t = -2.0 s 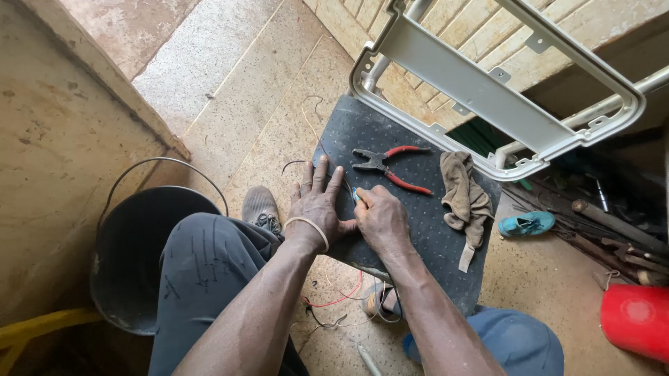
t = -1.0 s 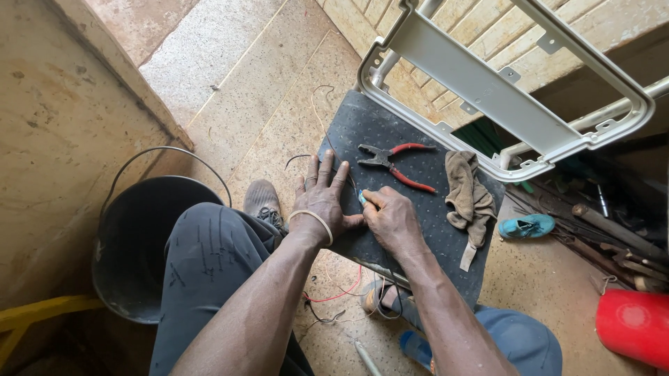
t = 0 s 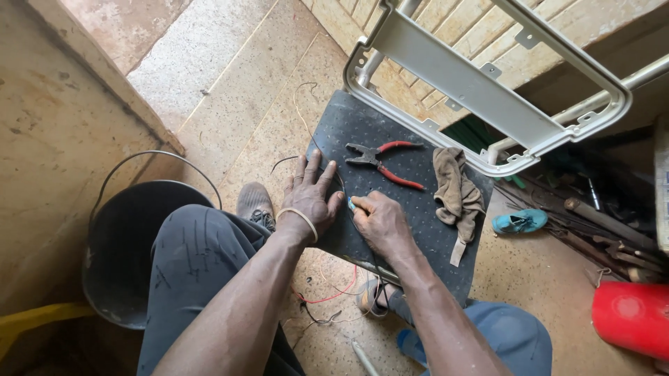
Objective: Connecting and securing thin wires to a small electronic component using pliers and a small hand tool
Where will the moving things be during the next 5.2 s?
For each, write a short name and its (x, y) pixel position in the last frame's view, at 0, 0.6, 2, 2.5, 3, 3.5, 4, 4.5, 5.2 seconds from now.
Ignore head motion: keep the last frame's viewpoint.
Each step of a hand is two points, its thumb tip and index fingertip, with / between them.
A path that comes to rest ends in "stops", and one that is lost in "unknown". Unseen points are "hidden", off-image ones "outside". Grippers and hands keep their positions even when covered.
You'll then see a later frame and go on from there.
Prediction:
small blue and white utility knife: (352, 206) (351, 207) (351, 221) (358, 229) (357, 231) (358, 233) (358, 239) (351, 231) (350, 237)
left hand: (340, 196)/(332, 164) (345, 196)/(333, 164) (345, 196)/(332, 164) (344, 195)/(331, 163) (343, 209)/(331, 162) stops
right hand: (357, 212)/(350, 200) (353, 214)/(349, 202) (356, 229)/(349, 217) (360, 227)/(353, 219) (361, 227)/(353, 219) (360, 230)/(355, 221) (359, 234)/(357, 224) (358, 235)/(349, 225) (355, 244)/(349, 232)

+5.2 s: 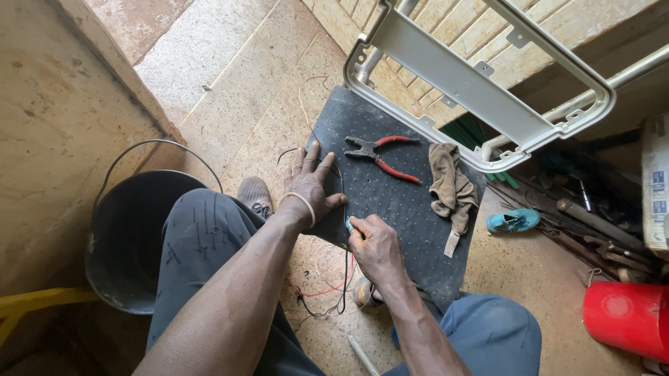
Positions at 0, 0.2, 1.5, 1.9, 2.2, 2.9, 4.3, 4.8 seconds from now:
small blue and white utility knife: (350, 227) (350, 227) (350, 236) (349, 239) (349, 244) (358, 250) (419, 250) (419, 250)
black wire with stripped copper end: (343, 190) (343, 189) (343, 190) (342, 191) (341, 192) (343, 189) (399, 280) (422, 315)
left hand: (343, 201)/(331, 155) (343, 201)/(331, 156) (343, 201)/(330, 156) (343, 201)/(330, 156) (343, 202)/(330, 157) (341, 199)/(331, 153) (385, 287)/(379, 279) (408, 326)/(405, 325)
right hand: (354, 233)/(349, 222) (355, 235)/(349, 224) (354, 243)/(349, 232) (354, 246)/(348, 234) (352, 254)/(349, 238) (358, 256)/(359, 245) (441, 246)/(429, 226) (453, 250)/(443, 235)

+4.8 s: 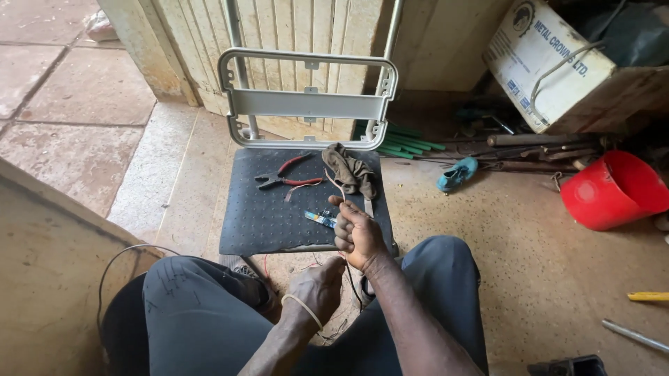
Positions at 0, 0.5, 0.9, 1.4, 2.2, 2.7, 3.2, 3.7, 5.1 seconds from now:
black wire with stripped copper end: (346, 259) (369, 306) (367, 243) (325, 274) (286, 247) (275, 245) (285, 259) (298, 271) (287, 222)
left hand: (337, 270)/(339, 272) (301, 311)/(308, 298) (308, 288)/(312, 249) (334, 292)/(342, 303) (269, 245)/(273, 242) (253, 246)/(253, 238) (272, 258)/(271, 254) (261, 247)/(270, 241) (264, 195)/(270, 191)
right hand: (344, 205)/(333, 199) (438, 186)/(437, 185) (392, 176)/(383, 164) (292, 216)/(283, 201) (307, 256)/(302, 248) (303, 263)/(296, 252) (312, 276)/(301, 265) (322, 288)/(311, 278) (314, 255)/(310, 251)

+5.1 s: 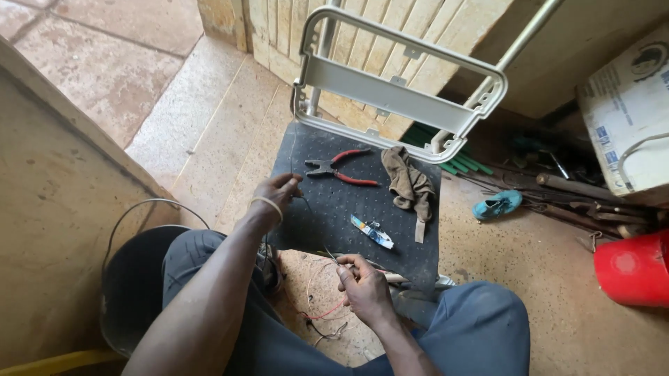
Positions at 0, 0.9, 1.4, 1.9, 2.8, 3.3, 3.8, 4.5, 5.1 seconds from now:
small blue and white utility knife: (372, 232) (372, 232) (372, 232) (362, 224) (311, 196) (312, 197) (313, 199) (315, 203) (315, 206)
black wire with stripped copper end: (316, 221) (325, 229) (327, 232) (323, 227) (321, 220) (322, 221) (323, 223) (324, 223) (311, 201)
left hand: (294, 181)/(301, 178) (316, 206)/(300, 188) (322, 222)/(299, 183) stops
right hand: (341, 271)/(336, 263) (343, 265)/(342, 264) (342, 269)/(342, 264) (364, 228)/(367, 220) (317, 197)/(312, 192) (318, 199)/(313, 193) (320, 201)/(313, 194) (320, 205)/(314, 197) (321, 211)/(317, 203)

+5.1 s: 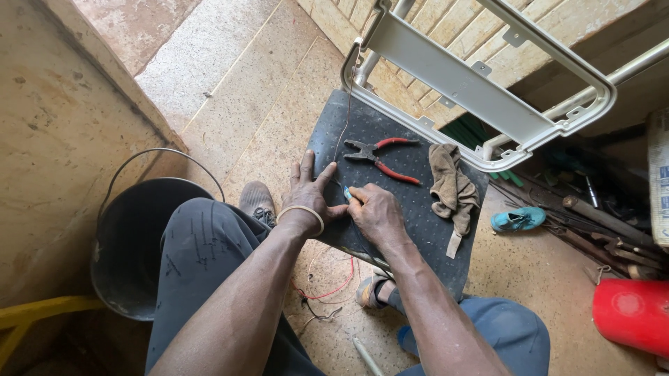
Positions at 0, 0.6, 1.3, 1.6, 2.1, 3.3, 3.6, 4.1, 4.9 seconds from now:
small blue and white utility knife: (348, 195) (348, 196) (347, 197) (348, 199) (348, 203) (352, 213) (353, 216) (354, 220) (356, 227)
black wire with stripped copper end: (341, 186) (341, 185) (341, 188) (341, 187) (342, 191) (345, 199) (346, 201) (346, 202) (348, 205)
left hand: (349, 213)/(333, 165) (347, 209)/(337, 173) (338, 185)/(334, 172) stops
right hand: (353, 202)/(348, 191) (350, 202)/(347, 193) (349, 203)/(345, 193) (351, 205)/(345, 196) (352, 209)/(346, 199) (358, 221)/(351, 209) (358, 223)/(353, 211) (357, 228)/(353, 216) (359, 235)/(355, 225)

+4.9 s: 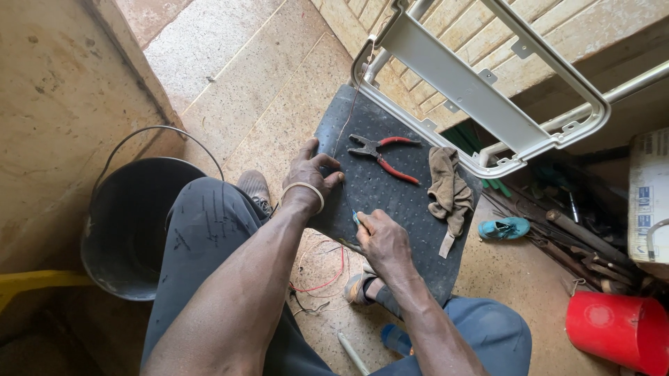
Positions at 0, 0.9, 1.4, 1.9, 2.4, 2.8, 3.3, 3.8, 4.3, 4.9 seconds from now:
small blue and white utility knife: (356, 219) (356, 226) (358, 230) (362, 236) (362, 239) (366, 249) (398, 224) (449, 277) outside outside
black wire with stripped copper end: (349, 197) (349, 201) (350, 204) (350, 208) (349, 209) (349, 211) (350, 208) (354, 212) (400, 263) (390, 287)
left hand: (341, 178)/(337, 167) (340, 178)/(337, 167) (341, 178)/(338, 167) (340, 177)/(337, 166) (340, 177)/(337, 167) (339, 176)/(336, 166) (334, 173)/(331, 163) (339, 182)/(344, 179) (386, 285)/(383, 270) (377, 251)/(353, 255)
right hand: (359, 227)/(355, 217) (362, 235)/(357, 223) (364, 240)/(359, 228) (365, 243)/(361, 231) (367, 245)/(361, 234) (368, 254)/(363, 245) (385, 224)/(388, 218) (389, 222)/(388, 214) (431, 229)/(420, 227) (456, 287)/(458, 276)

